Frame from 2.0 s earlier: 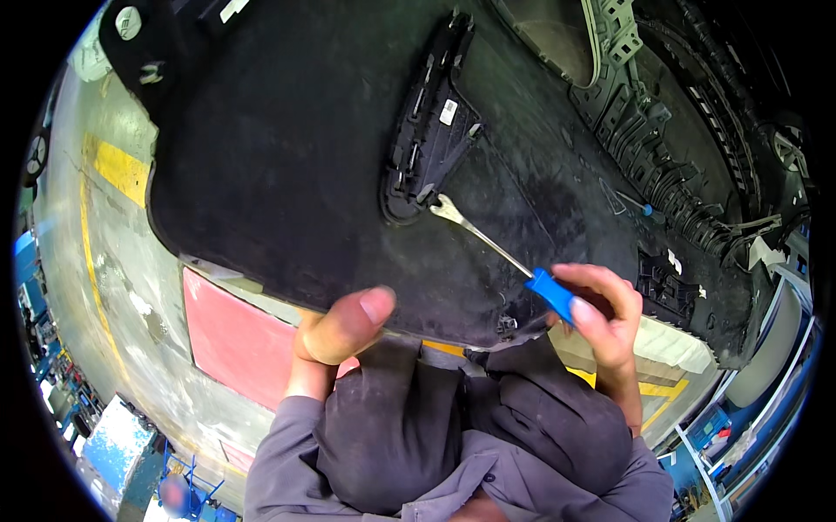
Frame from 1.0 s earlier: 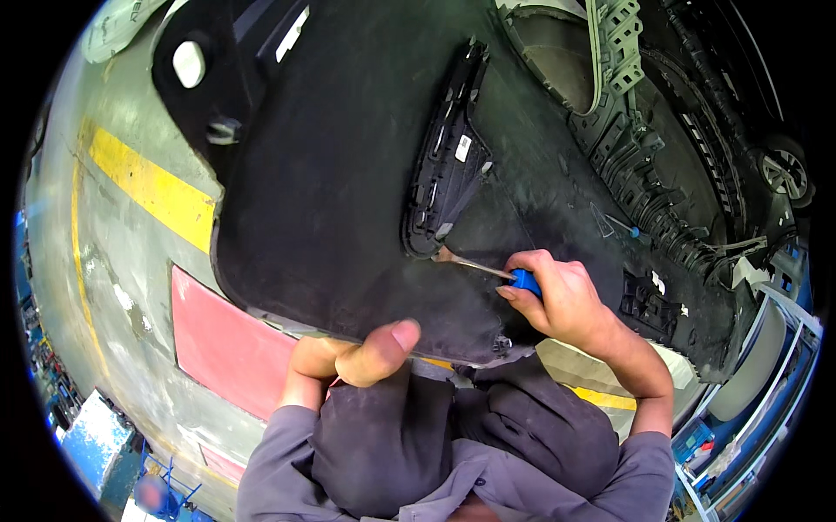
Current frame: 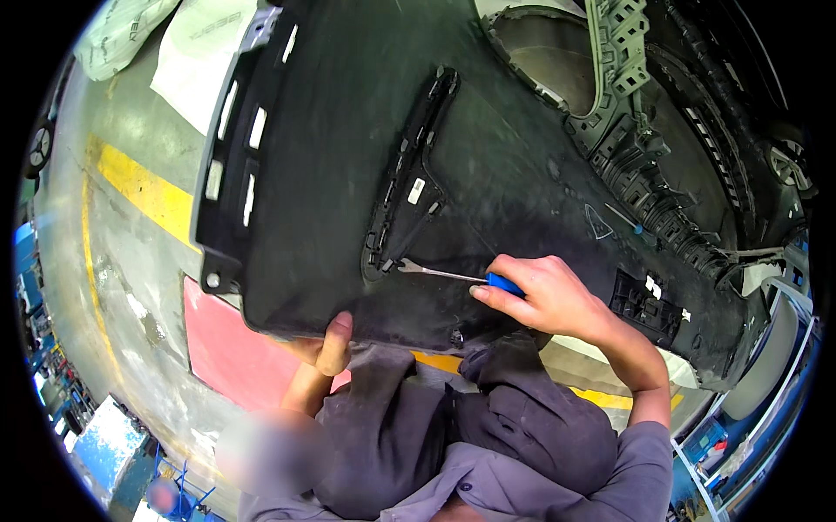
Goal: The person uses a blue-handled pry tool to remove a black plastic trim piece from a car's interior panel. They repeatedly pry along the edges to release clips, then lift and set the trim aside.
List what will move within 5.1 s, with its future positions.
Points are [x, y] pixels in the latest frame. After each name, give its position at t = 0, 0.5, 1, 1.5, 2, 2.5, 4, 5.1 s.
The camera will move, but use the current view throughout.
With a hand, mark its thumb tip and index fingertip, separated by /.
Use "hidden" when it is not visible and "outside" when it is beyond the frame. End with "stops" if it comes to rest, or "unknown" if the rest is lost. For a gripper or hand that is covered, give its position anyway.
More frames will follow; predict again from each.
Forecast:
blue-handled pry tool: [475, 279] [456, 241] [473, 230] [542, 186] [524, 79] [518, 66] [519, 64] [485, 61]
black plastic trim piece: [406, 176] [406, 176] [406, 176] [461, 98] [454, 93] [435, 89] [421, 86] [396, 102]
large black car bumper panel: [509, 193] [493, 173] [516, 157] stops
left hand: [340, 326]/[311, 284] [307, 307]/[275, 265] [415, 142]/[413, 98] [468, 119]/[426, 111] [469, 106]/[437, 109] [457, 108]/[425, 112] [447, 102]/[414, 105] [437, 104]/[404, 110]
right hand: [480, 297]/[504, 284] [458, 255]/[481, 250] [479, 241]/[498, 237] [543, 199]/[555, 197] [531, 80]/[544, 98] [520, 56]/[557, 77] [526, 71]/[547, 64] [492, 68]/[525, 64]

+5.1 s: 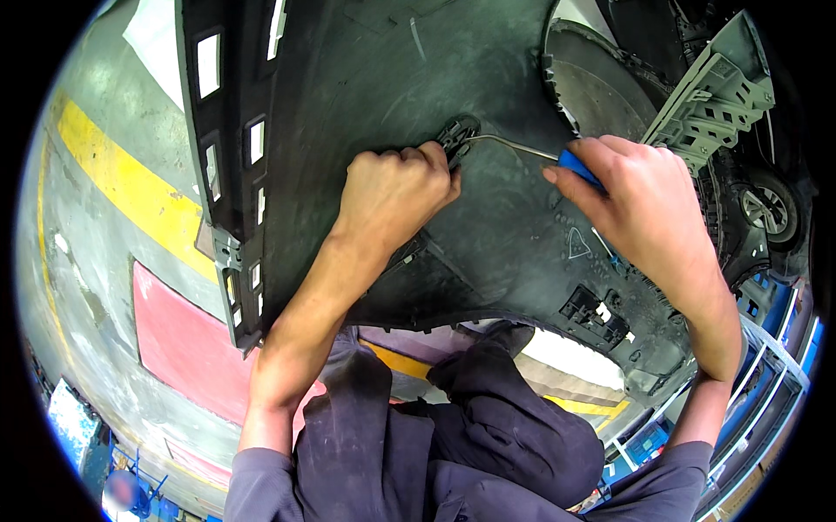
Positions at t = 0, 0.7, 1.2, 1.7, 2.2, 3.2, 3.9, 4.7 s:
blue-handled pry tool: [549, 157] [542, 174] [524, 183] [521, 182] [507, 177] [489, 119] [450, 109] [480, 118]
black plastic trim piece: [425, 196] [411, 203] [403, 203] [398, 208] [395, 212] [380, 205] [394, 207] [400, 198]
left hand: [455, 172]/[415, 176] [442, 172]/[403, 179] [435, 174]/[396, 180] [431, 177]/[392, 183] [424, 177]/[389, 184] [406, 188]/[384, 163] [409, 192]/[395, 150] [425, 180]/[388, 170]
right hand: [559, 175]/[594, 176] [561, 185]/[579, 216] [543, 206]/[574, 205] [534, 200]/[511, 174] [538, 202]/[491, 157] [464, 129]/[465, 149] [408, 137]/[452, 156] [449, 112]/[452, 152]

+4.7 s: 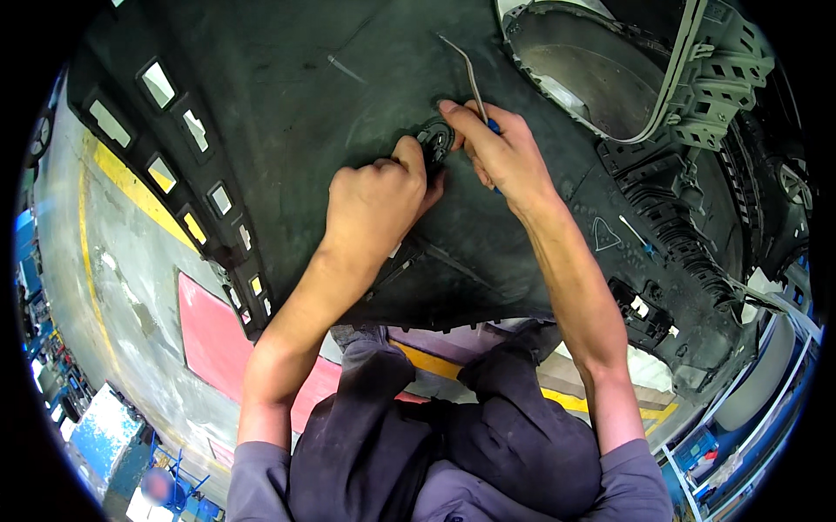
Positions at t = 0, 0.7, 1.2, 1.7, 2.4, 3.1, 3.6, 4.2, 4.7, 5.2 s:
blue-handled pry tool: [481, 108] [503, 116] [497, 128] [481, 154] [488, 134] [483, 139] [488, 221] [430, 299] [425, 276] [439, 255]
black plastic trim piece: [414, 196] [413, 201] [406, 210] [413, 205] [409, 208] [403, 217] [403, 220] [403, 216] [405, 209] [416, 202]
left hand: [439, 176]/[399, 170] [441, 177]/[402, 174] [431, 176]/[397, 175] [436, 178]/[400, 178] [437, 180]/[400, 176] [371, 294]/[352, 269] [342, 333]/[347, 301] [351, 332]/[364, 309] [355, 331]/[367, 294] [358, 324]/[370, 292]
right hand: [446, 107]/[460, 147] [484, 131]/[539, 111] [465, 140]/[532, 146] [476, 162]/[516, 164] [477, 145]/[524, 136] [485, 152]/[529, 151] [488, 236]/[522, 243] [440, 309]/[457, 301] [433, 285]/[451, 277] [453, 276]/[450, 244]

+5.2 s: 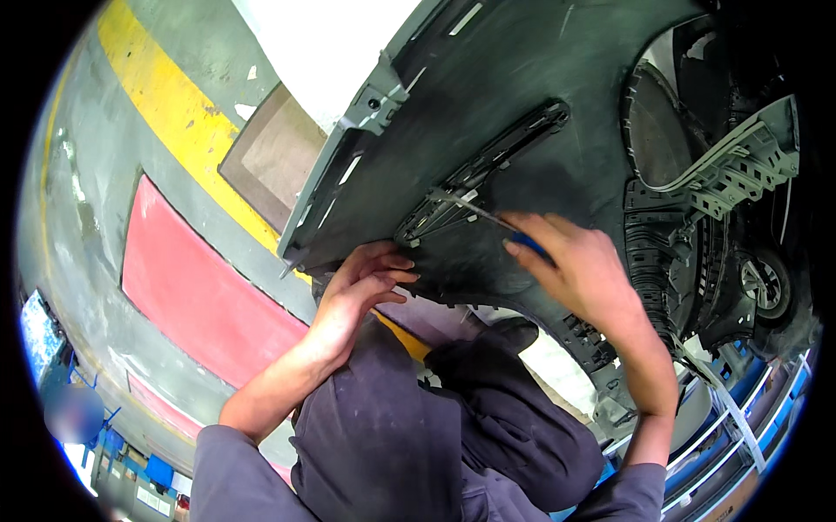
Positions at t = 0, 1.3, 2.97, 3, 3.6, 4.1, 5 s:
blue-handled pry tool: [507, 226] [600, 177] [569, 175] [568, 177] [530, 233] [549, 224] [550, 238]
black plastic trim piece: [479, 171] [540, 171] [539, 169] [533, 170] [452, 171] [454, 183] [462, 193]
left hand: [388, 276]/[398, 246] [562, 108]/[584, 101] [544, 129]/[548, 126] [540, 131]/[543, 128] [526, 139]/[518, 134] [537, 145]/[529, 141] [530, 155]/[533, 153]
right hand: [517, 249]/[520, 219] [575, 162]/[568, 189] [548, 184]/[522, 137] [546, 185]/[520, 139] [537, 252]/[548, 239] [562, 234]/[563, 232] [569, 282]/[532, 215]

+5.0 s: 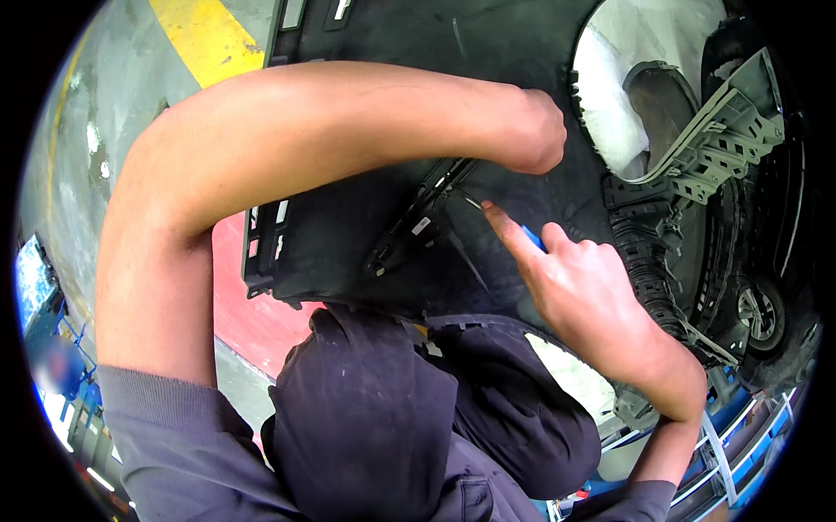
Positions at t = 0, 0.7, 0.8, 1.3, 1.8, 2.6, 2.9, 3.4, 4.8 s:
blue-handled pry tool: [522, 230] [480, 195] [478, 199] [473, 198] [492, 191] [515, 238] [504, 239] [528, 231] [499, 226]
black plastic trim piece: [432, 193] [432, 200] [431, 198] [433, 204] [436, 207] [437, 209] [438, 207] [426, 216] [447, 204]
left hand: [498, 151]/[501, 149] [512, 166]/[504, 166] [508, 155]/[502, 155] [524, 182]/[520, 176] [523, 175]/[518, 169] [514, 161]/[514, 160] [512, 157]/[514, 158] [510, 181]/[517, 174] [499, 169]/[494, 167]
right hand: [546, 271]/[503, 209] [529, 223]/[500, 201] [522, 237]/[501, 211] [522, 223]/[491, 198] [534, 218]/[516, 193] [525, 249]/[522, 233] [505, 250]/[502, 218] [547, 260]/[501, 203] [532, 260]/[520, 222]

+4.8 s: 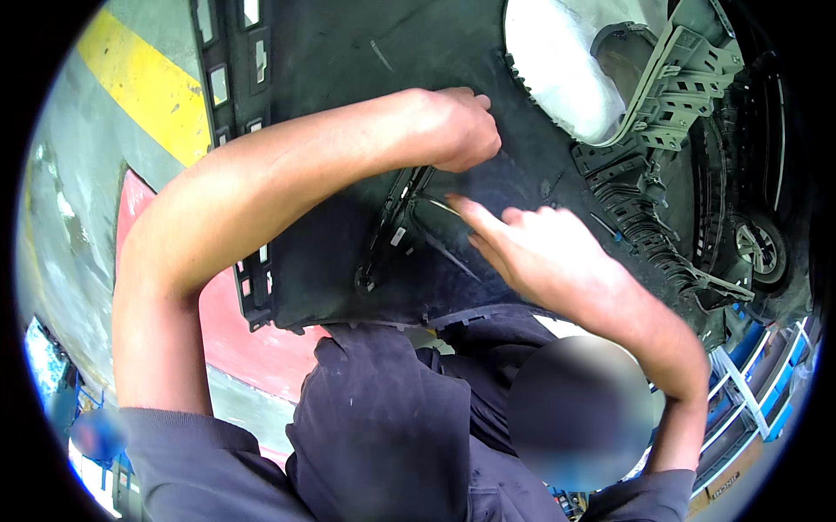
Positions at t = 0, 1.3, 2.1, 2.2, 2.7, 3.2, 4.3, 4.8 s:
blue-handled pry tool: [456, 214] [462, 216] [462, 211] [458, 212] [459, 211] [508, 169] [506, 128] [483, 144]
black plastic trim piece: [404, 200] [395, 221] [403, 201] stops
left hand: [453, 152]/[448, 151] [442, 171]/[436, 168] [445, 144]/[444, 145] [440, 108]/[444, 110] [440, 104]/[441, 114] [453, 106]/[446, 111] [467, 114]/[454, 114] [471, 118]/[462, 117]
right hand: [495, 243]/[477, 206] [450, 226]/[479, 221] [452, 220]/[478, 216] [450, 220]/[476, 217] [451, 219]/[476, 218] [506, 185]/[527, 164] [502, 143]/[540, 137] [523, 193]/[528, 173]

